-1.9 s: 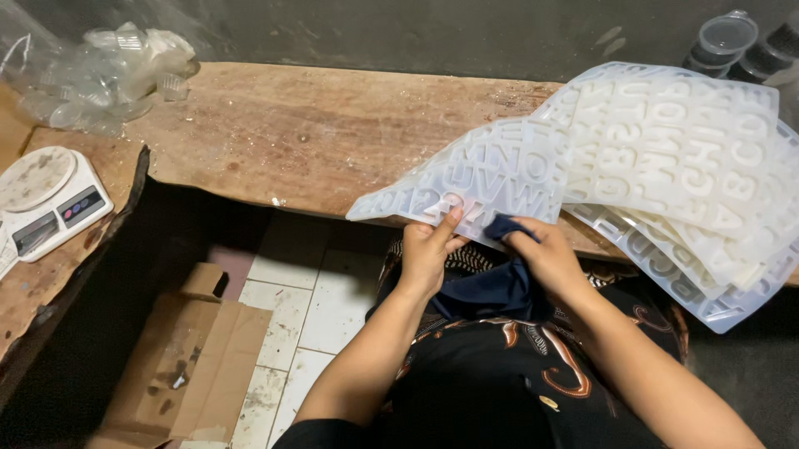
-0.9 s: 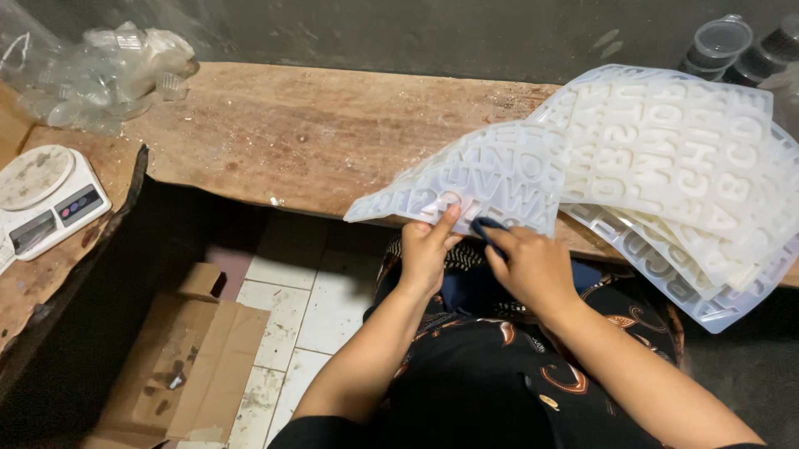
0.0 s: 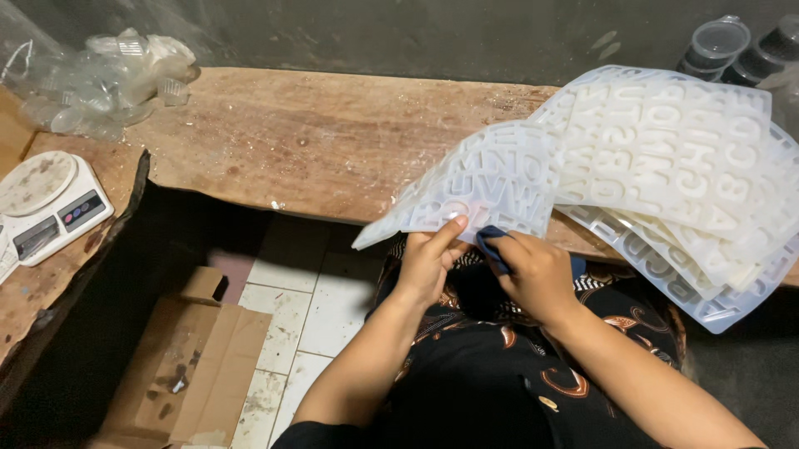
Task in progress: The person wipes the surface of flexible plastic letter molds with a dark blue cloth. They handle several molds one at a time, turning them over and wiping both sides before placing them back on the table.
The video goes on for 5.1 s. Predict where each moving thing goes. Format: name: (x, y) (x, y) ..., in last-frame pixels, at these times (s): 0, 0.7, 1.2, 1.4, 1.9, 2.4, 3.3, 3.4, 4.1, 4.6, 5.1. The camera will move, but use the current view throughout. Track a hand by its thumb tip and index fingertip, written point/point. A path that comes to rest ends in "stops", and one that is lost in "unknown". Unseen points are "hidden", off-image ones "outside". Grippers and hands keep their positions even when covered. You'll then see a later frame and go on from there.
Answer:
translucent silicone alphabet mold: (481, 185) (424, 201) (470, 209) (466, 206) (470, 197) (476, 197) (475, 191) (475, 195) (473, 198) (470, 200) (461, 200)
dark blue cloth: (492, 252) (528, 271) (482, 245) (486, 240) (492, 247) (484, 256) (484, 235) (483, 233) (489, 240) (478, 253) (492, 281)
left hand: (468, 216)/(460, 206) (463, 227)/(451, 205) (478, 243)/(463, 234) (465, 231)/(465, 235) (461, 226)/(464, 219) (459, 227)/(457, 226) (459, 233)/(444, 218) (460, 228)/(448, 215) (456, 225)/(446, 214) (457, 226)/(447, 214) (460, 220)/(448, 208)
right hand: (491, 262)/(488, 244) (531, 241)/(533, 226) (485, 252)/(472, 236) (485, 247)/(482, 229) (489, 256)/(481, 242) (480, 272)/(472, 256) (484, 247)/(478, 233) (487, 241)/(481, 229) (480, 249)/(471, 233) (470, 272)/(460, 254) (494, 248)/(488, 241)

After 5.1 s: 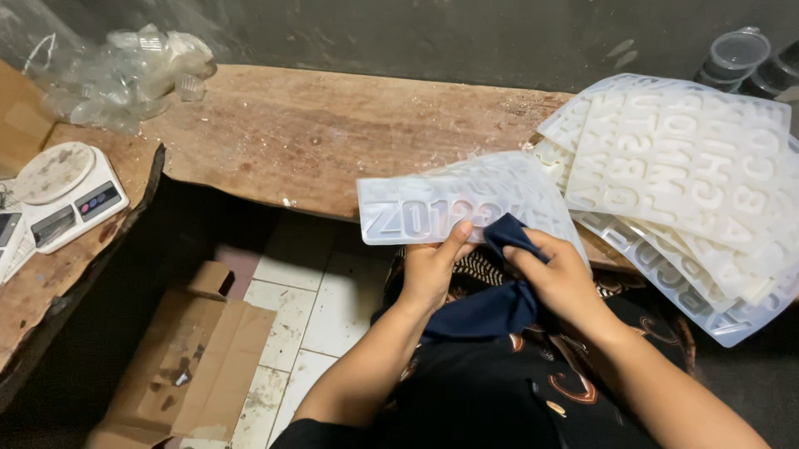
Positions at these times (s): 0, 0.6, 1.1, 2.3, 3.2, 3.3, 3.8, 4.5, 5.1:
translucent silicone alphabet mold: (474, 202) (476, 201) (481, 200) (485, 195) (490, 194) (491, 190) (486, 197) (490, 198) (493, 199)
dark blue cloth: (503, 284) (505, 229) (508, 252) (487, 230) (505, 241) (501, 242) (489, 257) (507, 239) (499, 253)
left hand: (473, 222)/(461, 210) (474, 224)/(460, 210) (471, 228)/(461, 213) (477, 242)/(467, 223) (453, 220)/(477, 209) (455, 221)/(478, 211) (452, 230)/(467, 226) (478, 240)/(472, 227) (480, 232)/(475, 220)
right hand: (507, 251)/(501, 244) (509, 247)/(503, 228) (499, 257)/(484, 239) (490, 247)/(481, 233) (491, 256)/(501, 244) (488, 260)/(501, 246) (482, 273)/(485, 261) (507, 254)/(501, 239) (488, 272)/(499, 257)

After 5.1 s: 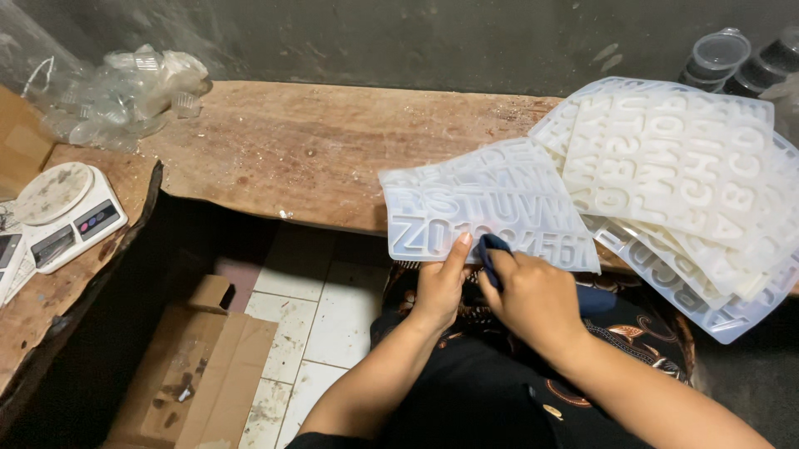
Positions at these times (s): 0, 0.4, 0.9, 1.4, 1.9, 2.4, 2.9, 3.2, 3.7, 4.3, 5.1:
translucent silicone alphabet mold: (484, 203) (481, 205) (478, 206) (483, 208) (485, 207) (487, 204) (465, 207) (463, 205) (472, 193) (461, 198) (460, 191)
dark blue cloth: (492, 256) (479, 268) (518, 251) (490, 249) (481, 272) (481, 269) (547, 269) (534, 269) (502, 238) (521, 270) (517, 256)
left hand: (473, 236)/(468, 225) (459, 227)/(458, 214) (467, 253)/(460, 232) (478, 263)/(474, 238) (455, 241)/(485, 255) (460, 247)/(458, 251) (422, 251)/(427, 214) (408, 245)/(421, 207) (396, 235)/(425, 201) (385, 231)/(416, 195) (382, 224)/(418, 192)
right hand: (482, 275)/(493, 261) (472, 287)/(473, 270) (517, 254)/(504, 232) (489, 263)/(485, 249) (475, 290)/(474, 265) (481, 284)/(473, 264) (544, 233)/(542, 212) (530, 242)/(525, 223) (480, 261)/(490, 216) (501, 251)/(513, 232) (512, 253)/(502, 227)

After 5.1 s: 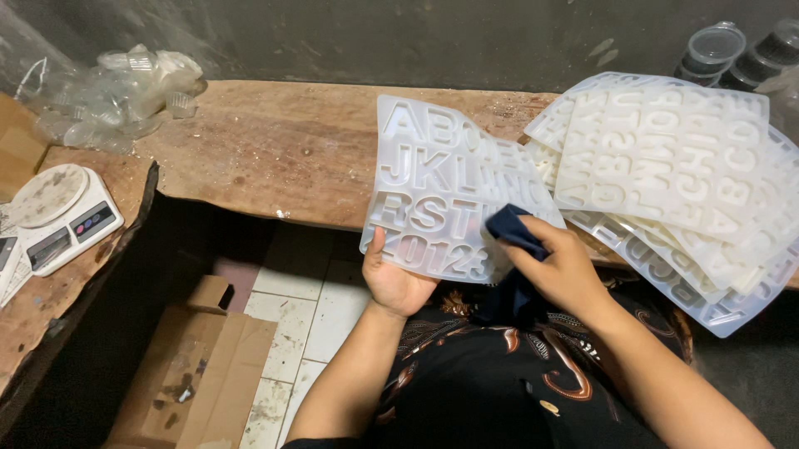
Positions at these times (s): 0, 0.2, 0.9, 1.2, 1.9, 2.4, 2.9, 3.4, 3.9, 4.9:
dark blue cloth: (514, 256) (496, 237) (508, 240) (502, 242) (515, 278) (538, 268) (500, 242) (503, 241) (474, 221) (501, 257)
left hand: (380, 225)/(415, 192) (386, 228)/(426, 197) (384, 230)/(428, 198) (388, 233)/(429, 198) (388, 225)/(437, 194) (379, 222)/(425, 192) (380, 217)/(413, 197) (456, 250)/(447, 232) (459, 246)/(443, 227) (446, 255)/(439, 230)
right hand: (509, 252)/(499, 227) (492, 253)/(477, 222) (501, 251)/(502, 226) (496, 263)/(495, 238) (503, 259)/(495, 258) (527, 233)/(550, 234) (484, 263)/(487, 222) (492, 255)/(489, 220) (474, 244)/(471, 217) (500, 247)/(493, 232)

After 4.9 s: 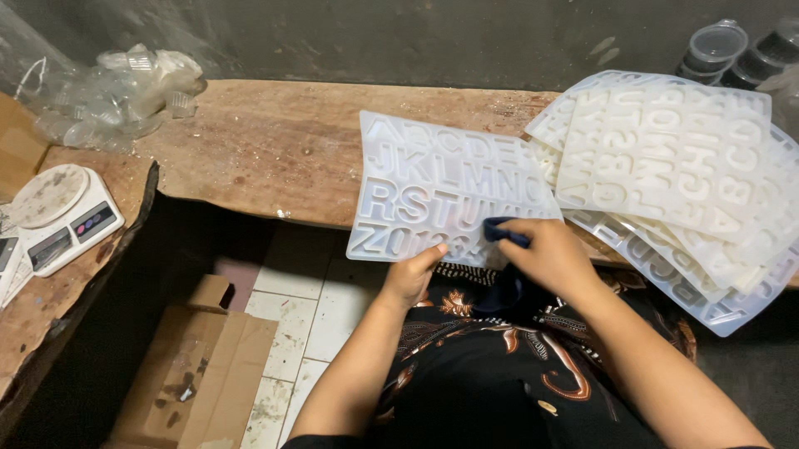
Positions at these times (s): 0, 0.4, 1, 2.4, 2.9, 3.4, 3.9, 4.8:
translucent silicone alphabet mold: (452, 190) (450, 197) (456, 205) (446, 203) (442, 207) (448, 205) (450, 201) (443, 201)
dark blue cloth: (504, 256) (528, 261) (508, 264) (535, 265) (532, 261) (530, 261) (522, 261) (532, 263)
left hand: (449, 254)/(442, 228) (446, 255)/(442, 239) (448, 250)/(443, 227) (440, 248)/(435, 225) (431, 245)/(430, 224) (433, 243)/(435, 223) (445, 253)/(441, 227) (439, 253)/(432, 227)
right hand: (503, 246)/(496, 230) (532, 226)/(523, 204) (498, 254)/(493, 237) (538, 227)/(534, 211) (533, 225)/(530, 211) (525, 235)/(522, 219) (516, 249)/(515, 223) (528, 240)/(527, 221)

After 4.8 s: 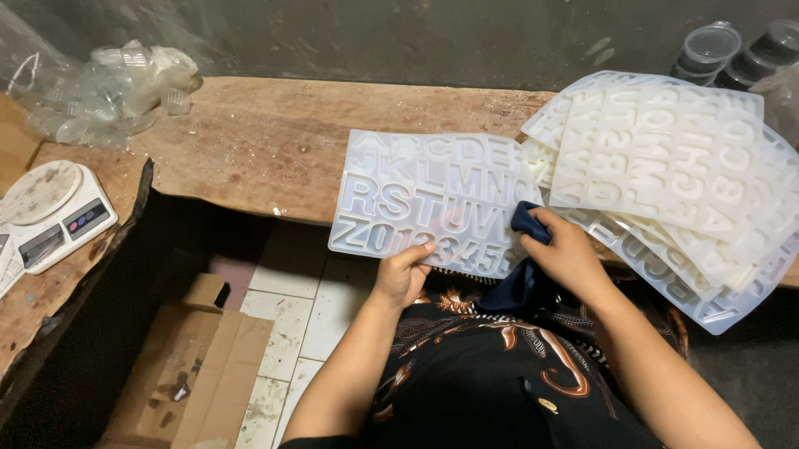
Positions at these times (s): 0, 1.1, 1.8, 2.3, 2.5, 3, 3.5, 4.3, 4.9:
translucent silicone alphabet mold: (437, 201) (451, 196) (460, 182) (476, 166) (485, 169) (474, 186) (477, 188) (488, 203) (483, 189)
dark blue cloth: (524, 262) (548, 244) (499, 216) (507, 241) (525, 251) (520, 257) (518, 257) (573, 260) (506, 260)
left hand: (433, 253)/(426, 227) (462, 260)/(455, 229) (481, 252)/(483, 225) (498, 257)/(492, 256) (525, 265)/(503, 239) (449, 213)/(452, 192) (463, 213)/(470, 191) (453, 231)/(480, 224) (435, 214)/(474, 195)
right hand: (520, 239)/(520, 220) (546, 206)/(545, 190) (496, 220)/(480, 201) (510, 233)/(514, 231) (525, 235)/(526, 226) (510, 242)/(513, 223) (503, 251)/(497, 229) (588, 206)/(585, 213) (501, 272)/(491, 243)

